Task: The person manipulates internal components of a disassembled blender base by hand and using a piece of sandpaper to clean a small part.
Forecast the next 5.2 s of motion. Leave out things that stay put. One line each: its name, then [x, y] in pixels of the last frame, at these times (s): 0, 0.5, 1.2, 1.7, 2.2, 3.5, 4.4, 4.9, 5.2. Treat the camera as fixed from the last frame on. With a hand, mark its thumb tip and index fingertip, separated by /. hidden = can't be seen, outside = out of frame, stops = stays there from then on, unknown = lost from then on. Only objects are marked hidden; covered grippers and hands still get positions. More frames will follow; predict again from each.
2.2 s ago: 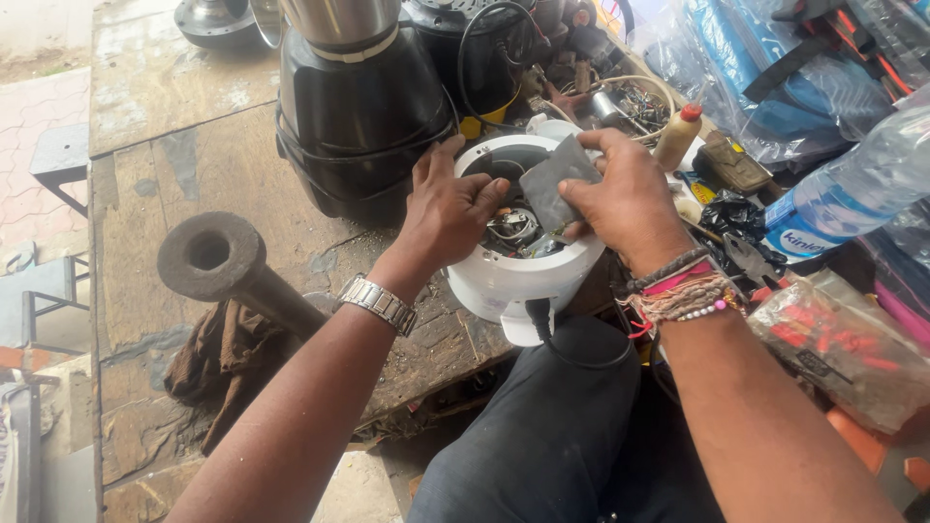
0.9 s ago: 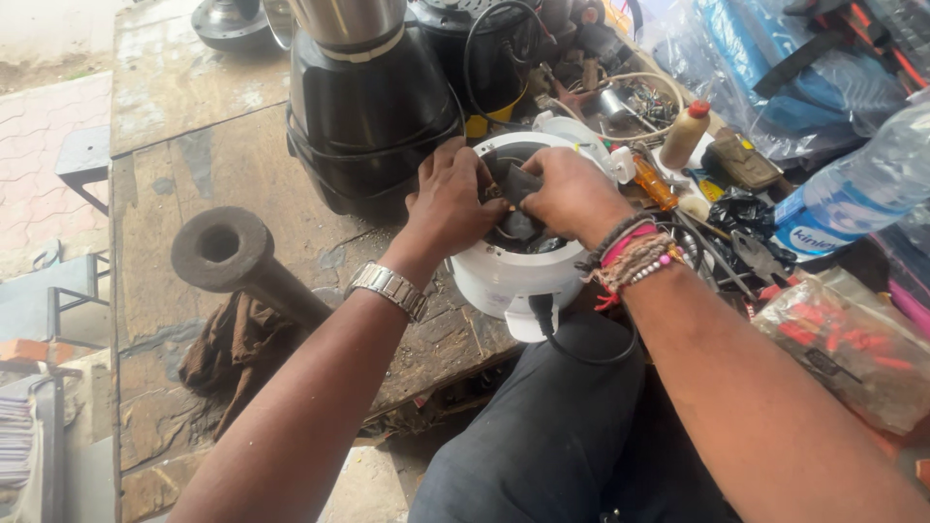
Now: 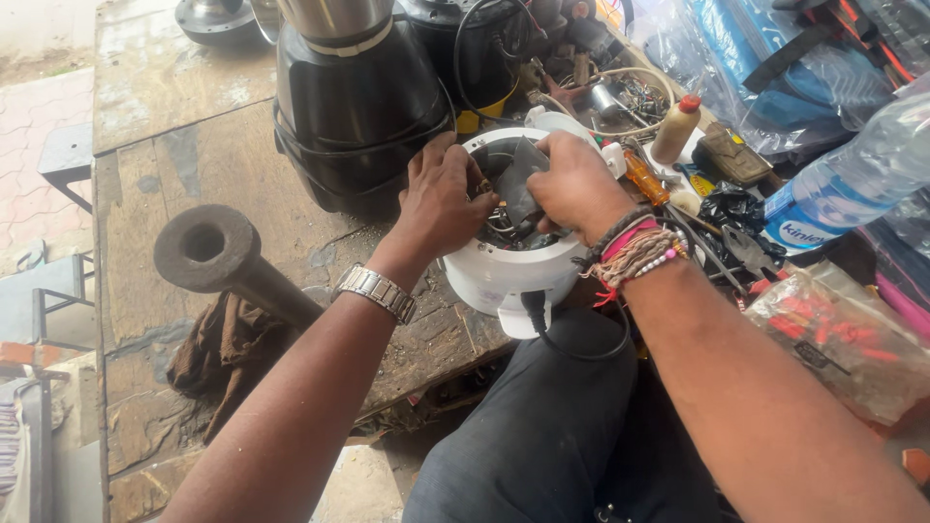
right hand: [538, 181]/[541, 155] [517, 176]/[518, 176] [513, 188]/[499, 177] [517, 186]/[518, 149] [519, 181]/[520, 150] [519, 176]/[517, 147] [522, 183]/[515, 156] [509, 186]/[497, 172] [508, 175]/[504, 174]

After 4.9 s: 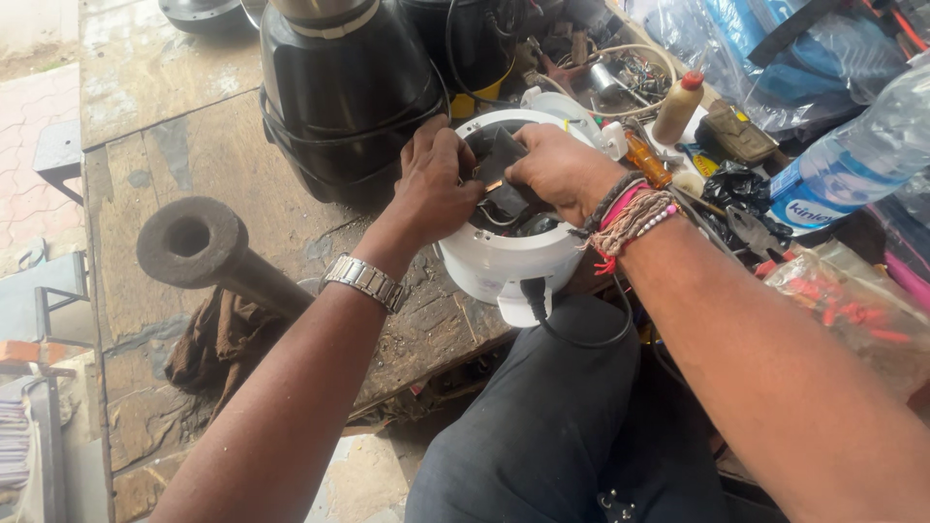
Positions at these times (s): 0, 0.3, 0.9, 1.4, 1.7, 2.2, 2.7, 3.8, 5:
right hand: [502, 172]/[490, 159] [502, 161]/[497, 160] [500, 174]/[504, 161] [498, 162]/[501, 148] [498, 161]/[500, 155] [493, 167]/[491, 167] [498, 165]/[507, 150] [492, 171]/[497, 163] [489, 172]/[496, 166]

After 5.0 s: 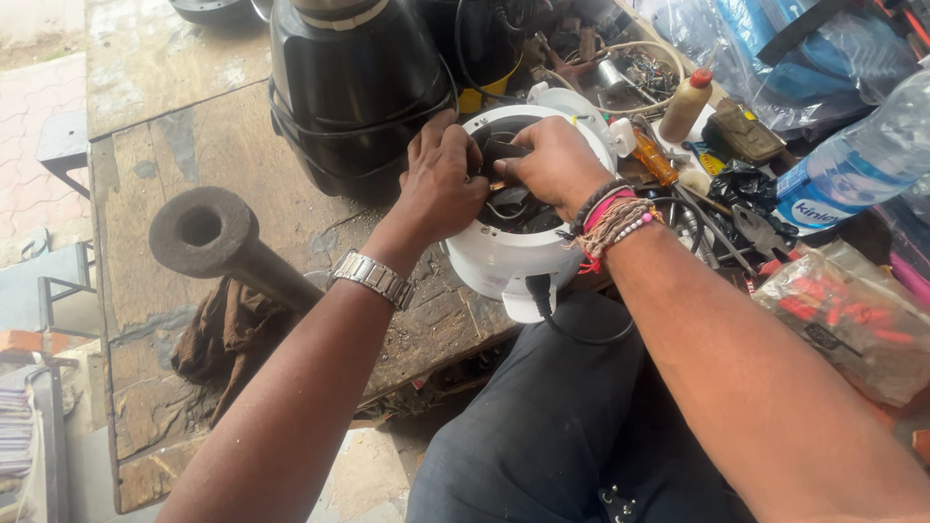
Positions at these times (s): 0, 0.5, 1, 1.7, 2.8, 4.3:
dark grey piece of sandpaper: [501, 153] [502, 150] [501, 155] [505, 153] [501, 156] [561, 156]
left hand: [478, 183]/[471, 159] [478, 182]/[470, 157] [476, 187]/[469, 159] [474, 188]/[469, 164] [477, 188]/[470, 163] [481, 136]/[465, 140]
right hand: [494, 169]/[500, 163] [499, 167]/[506, 160] [496, 171]/[505, 164] [496, 168]/[503, 161] [494, 175]/[503, 173] [562, 140]/[565, 108]

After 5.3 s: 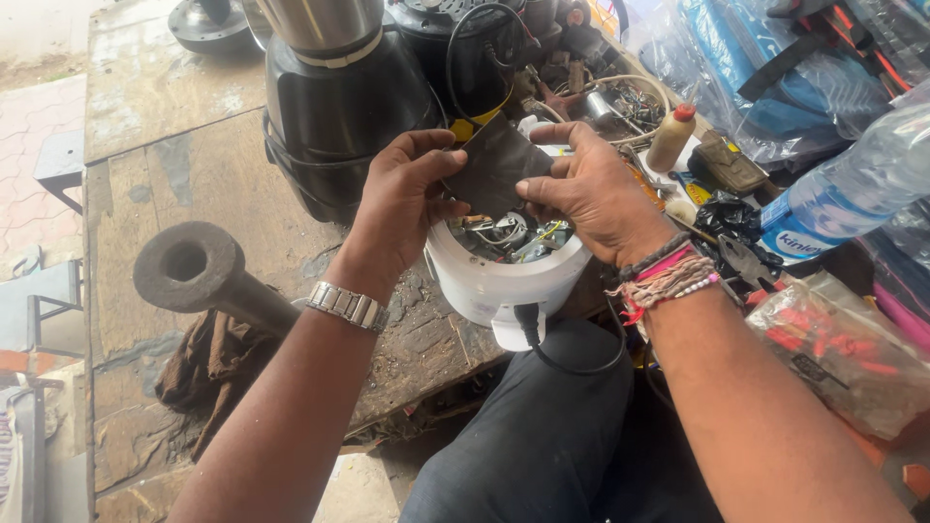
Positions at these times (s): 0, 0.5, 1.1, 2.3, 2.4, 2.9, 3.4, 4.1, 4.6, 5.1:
dark grey piece of sandpaper: [496, 167] [487, 141] [500, 125] [516, 186] [519, 185] [521, 181] [523, 182] [522, 181] [526, 190] [508, 183]
left hand: [457, 152]/[454, 135] [469, 161]/[459, 157] [470, 157]/[467, 149] [474, 191]/[474, 182] [483, 185]/[485, 189] [501, 176]/[493, 191] [503, 163]/[489, 190] [502, 161]/[486, 193] [503, 155]/[477, 171] [485, 192]/[480, 193]
right hand: [523, 186]/[531, 137] [527, 154]/[573, 113] [518, 164]/[522, 143] [521, 195]/[524, 152] [522, 195]/[527, 147] [526, 199]/[534, 151] [526, 205]/[532, 160] [520, 203]/[525, 167] [513, 214]/[518, 171] [508, 217]/[526, 159]

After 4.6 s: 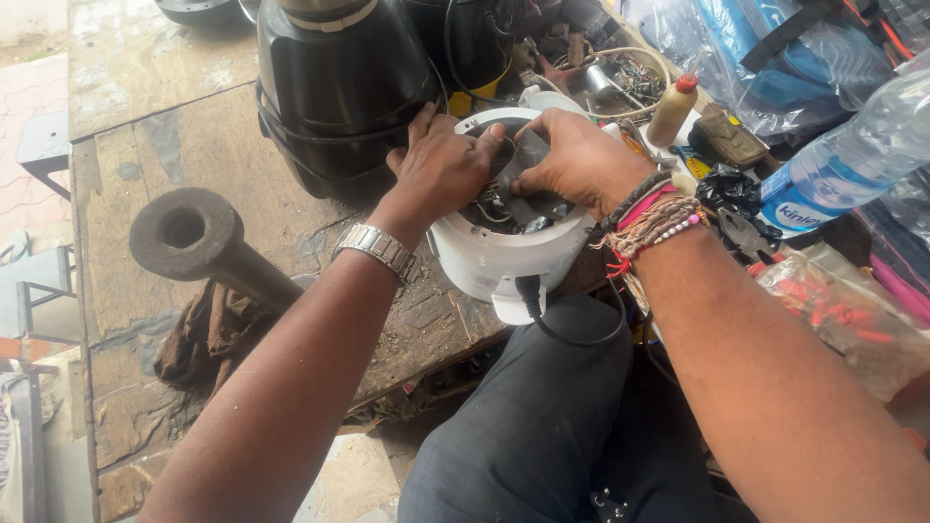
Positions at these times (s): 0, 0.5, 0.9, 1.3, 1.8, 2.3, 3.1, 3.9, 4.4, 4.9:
dark grey piece of sandpaper: [526, 163] [507, 157] [504, 157] [500, 154] [501, 155] [495, 152] [497, 157] stops
left hand: [503, 126]/[475, 145] [483, 166]/[478, 168] [487, 186]/[483, 170] [479, 175]/[486, 179] [489, 177]/[481, 177] [481, 182]/[482, 172] [490, 185]/[496, 163] [484, 191]/[490, 171] stops
right hand: [514, 187]/[518, 144] [507, 192]/[525, 132] [503, 179]/[513, 156] [504, 168]/[513, 130] [501, 182]/[512, 139] [505, 171]/[511, 131] [507, 177]/[511, 140] [505, 173]/[512, 134] stops

